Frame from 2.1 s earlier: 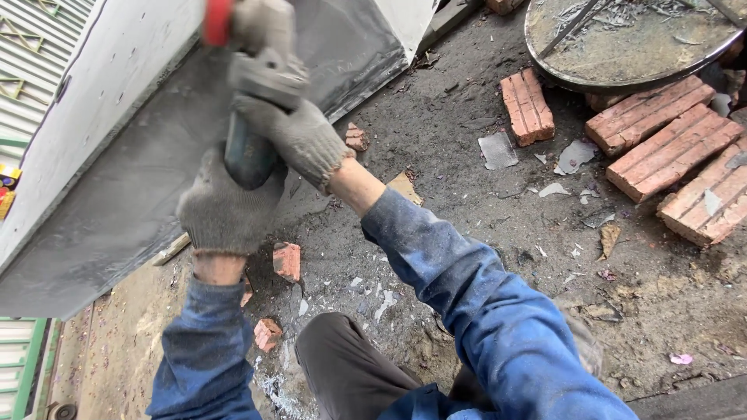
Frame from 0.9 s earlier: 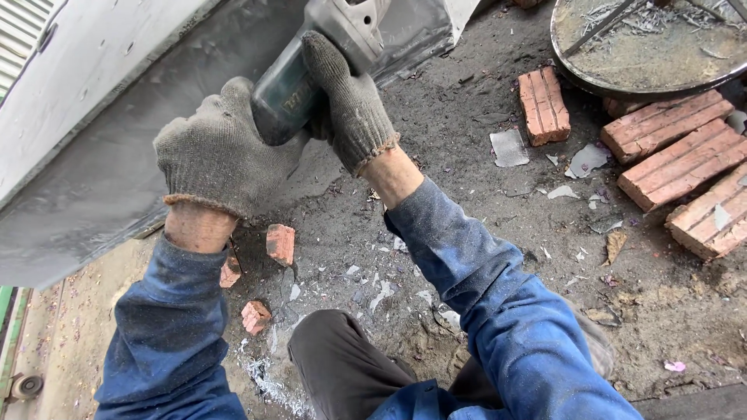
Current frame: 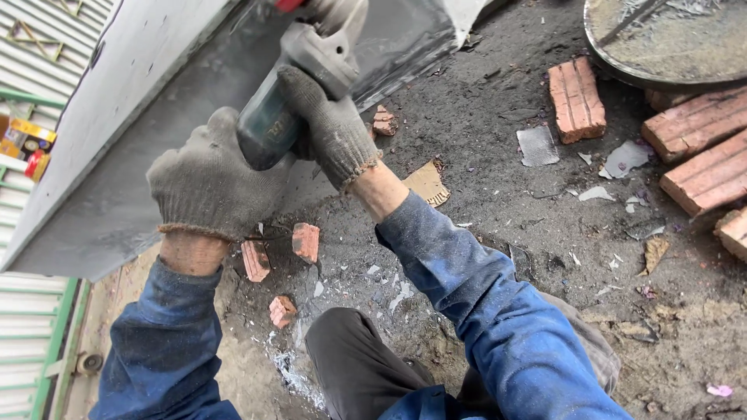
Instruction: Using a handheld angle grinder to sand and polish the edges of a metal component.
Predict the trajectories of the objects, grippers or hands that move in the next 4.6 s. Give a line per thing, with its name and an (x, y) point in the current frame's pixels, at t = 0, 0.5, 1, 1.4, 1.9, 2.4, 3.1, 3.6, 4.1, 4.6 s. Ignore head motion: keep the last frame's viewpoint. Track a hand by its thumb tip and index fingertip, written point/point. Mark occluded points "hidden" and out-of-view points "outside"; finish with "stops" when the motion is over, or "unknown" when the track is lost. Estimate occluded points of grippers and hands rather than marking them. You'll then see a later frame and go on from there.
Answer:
angle grinder with red sanding pad: (309, 70) (232, 142) (276, 119) (306, 91) (289, 109) (302, 111) (284, 122) (282, 131) (326, 132) (303, 165)
left hand: (294, 147)/(233, 124) (243, 216)/(190, 196) (283, 196)/(239, 166) (312, 176)/(267, 137) (326, 190)/(301, 163) (338, 184)/(321, 159) (336, 195)/(303, 167) (352, 205)/(341, 192) (353, 200)/(334, 176) (363, 200)/(357, 194)
right hand: (288, 83)/(281, 83) (210, 166)/(209, 150) (237, 141)/(249, 134) (258, 112)/(283, 90) (252, 142)/(298, 110) (264, 145)/(314, 97) (253, 155)/(281, 111) (230, 183)/(280, 129) (292, 167)/(315, 134) (276, 206)/(297, 164)

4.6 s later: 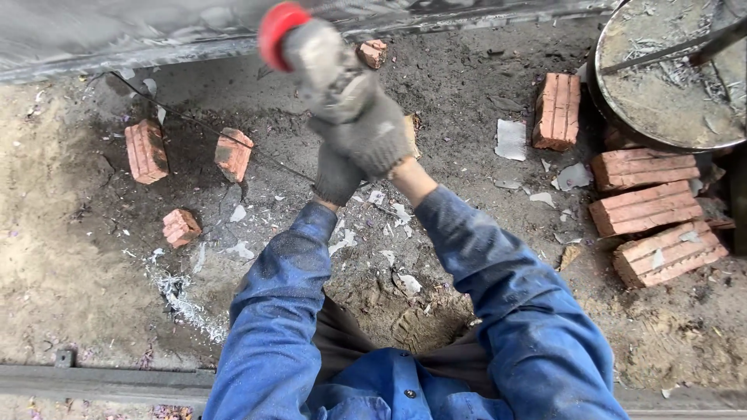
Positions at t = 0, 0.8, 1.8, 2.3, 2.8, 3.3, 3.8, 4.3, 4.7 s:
angle grinder with red sanding pad: (336, 89) (326, 97) (324, 112) (285, 128) (360, 117) (273, 124) (284, 122) (289, 120) (340, 115)
left hand: (379, 150)/(374, 141) (358, 136)/(359, 104) (336, 147)/(337, 124) (328, 155)/(322, 126) (347, 142)/(331, 107) (312, 140)/(287, 102) (304, 146)/(285, 109) (308, 142)/(287, 108) (326, 143)/(315, 113)
right hand: (308, 130)/(341, 86) (288, 126)/(341, 80) (275, 145)/(317, 91) (254, 161)/(290, 102) (313, 143)/(325, 119) (240, 153)/(272, 100) (245, 150)/(279, 103) (274, 140)/(281, 108) (295, 141)/(307, 116)

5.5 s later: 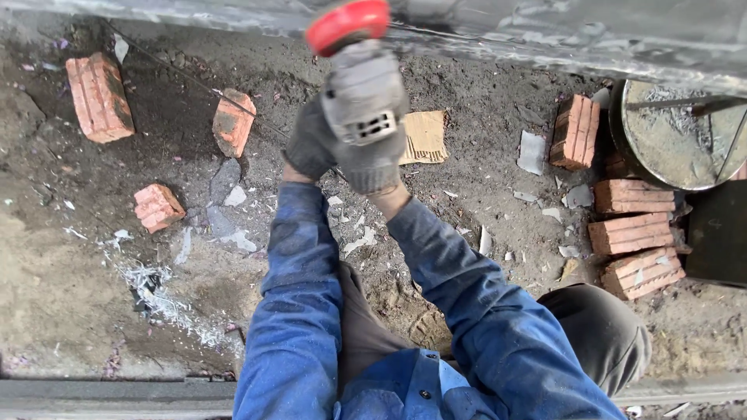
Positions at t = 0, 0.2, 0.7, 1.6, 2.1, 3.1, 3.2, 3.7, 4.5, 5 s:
angle grinder with red sanding pad: (364, 107) (362, 109) (424, 111) (256, 52) (345, 71) (367, 59) (334, 52) (340, 70) (537, 87) (634, 82)
left hand: (368, 125)/(361, 96) (342, 111)/(346, 90) (392, 139)/(382, 99) (359, 127)/(352, 95) (361, 124)/(354, 98) (387, 115)/(382, 91) (389, 116)/(383, 92) (410, 125)/(406, 94) (507, 130)/(506, 102) (557, 159)/(539, 128)
right hand: (348, 127)/(372, 99) (351, 131)/(369, 94) (361, 122)/(387, 100) (223, 93)/(279, 23) (290, 107)/(331, 61) (314, 84)/(364, 39) (298, 84)/(355, 30) (315, 101)/(366, 46) (510, 104)/(590, 75) (601, 101)/(621, 87)

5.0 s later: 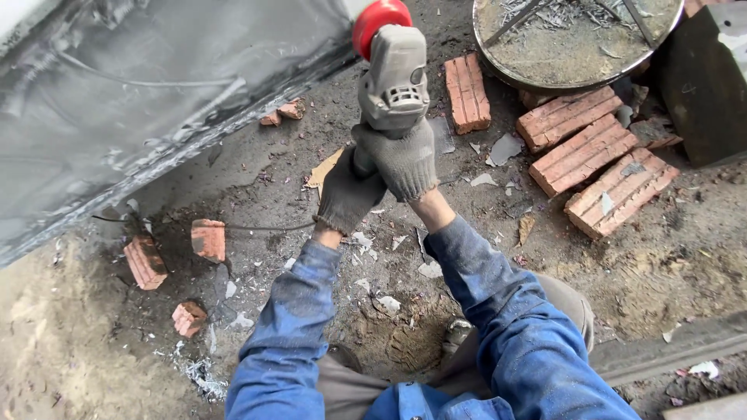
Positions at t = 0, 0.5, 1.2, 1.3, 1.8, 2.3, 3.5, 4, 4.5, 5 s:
angle grinder with red sanding pad: (393, 93) (406, 81) (510, 61) (520, 63) (533, 49) (302, 169) (211, 164) (206, 210) (171, 212) (123, 225)
left hand: (391, 173)/(370, 155) (408, 189)/(394, 188) (479, 179)/(451, 155) (486, 180)/(461, 157) (484, 179)/(464, 141) (336, 193)/(357, 168) (249, 255)/(223, 206) (236, 267)/(224, 236) (216, 247)/(182, 231) (188, 237)/(185, 217)
right hand: (357, 132)/(375, 109) (392, 104)/(383, 101) (510, 82)/(472, 71) (524, 81)/(485, 75) (528, 80)/(515, 42) (286, 225)/(301, 155) (198, 219)/(222, 164) (246, 220)/(251, 214) (229, 202)/(238, 200) (164, 221)/(165, 195)

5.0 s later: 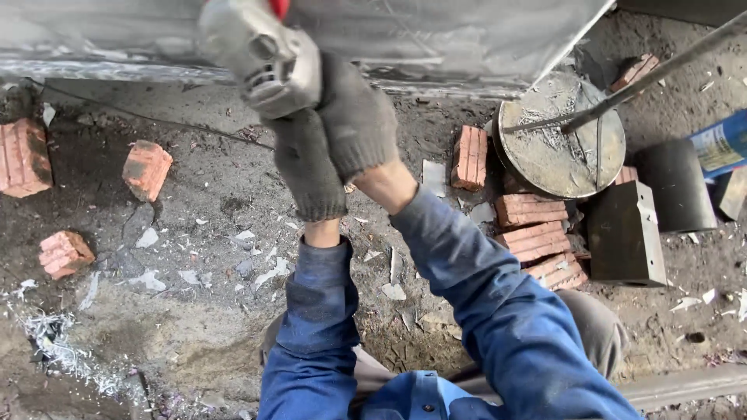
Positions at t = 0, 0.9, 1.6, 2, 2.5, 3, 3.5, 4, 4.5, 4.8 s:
angle grinder with red sanding pad: (271, 68) (499, 98) (382, 123) (430, 126) (464, 72) (308, 59) outside (136, 35) (70, 35) (170, 17)
left hand: (329, 117)/(317, 99) (498, 137)/(470, 112) (417, 160)/(402, 140) (469, 164)/(443, 143) (485, 128)/(449, 103) (346, 121)/(338, 105) (154, 95)/(190, 75) (262, 112)/(269, 91) (254, 98)/(253, 81) (294, 108)/(290, 102)
right hand: (328, 87)/(336, 64) (510, 127)/(501, 107) (403, 140)/(416, 111) (483, 123)/(459, 125) (464, 96)/(478, 77) (320, 97)/(348, 68) (259, 87)/(258, 83) (259, 109)/(243, 108) (237, 90)/(236, 92) (211, 97)/(221, 81)

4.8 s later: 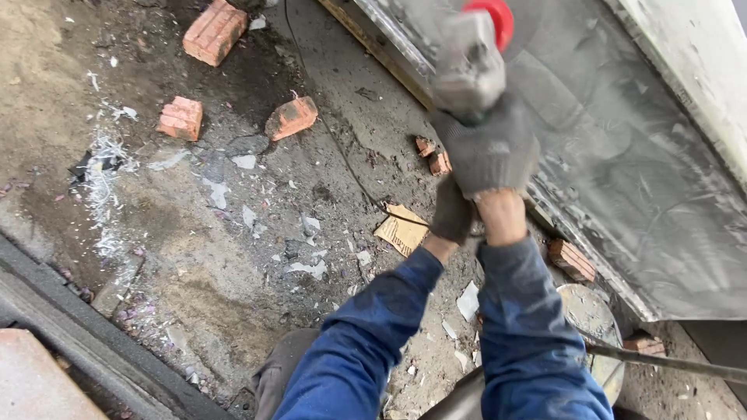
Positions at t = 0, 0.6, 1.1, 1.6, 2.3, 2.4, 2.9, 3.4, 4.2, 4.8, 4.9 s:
angle grinder with red sanding pad: (469, 77) (463, 53) (443, 61) (382, 40) (464, 140) (521, 163) (488, 130) (436, 75) (580, 186) (498, 160) (478, 128)
left hand: (484, 184)/(478, 176) (497, 176)/(495, 160) (459, 162)/(447, 145) (409, 135)/(410, 125) (467, 220)/(475, 213) (492, 234)/(492, 221) (473, 208)/(484, 204) (433, 173)/(453, 169) (511, 240)/(514, 224) (485, 228)/(490, 218) (480, 214)/(481, 200)
right hand: (449, 138)/(463, 134) (475, 160)/(474, 139) (438, 138)/(442, 122) (423, 142)/(419, 138) (435, 174)/(490, 156) (482, 193)/(521, 177) (465, 168)/(521, 140) (464, 185)/(484, 174) (529, 198)/(565, 186) (465, 188)/(512, 177) (444, 160)/(496, 143)

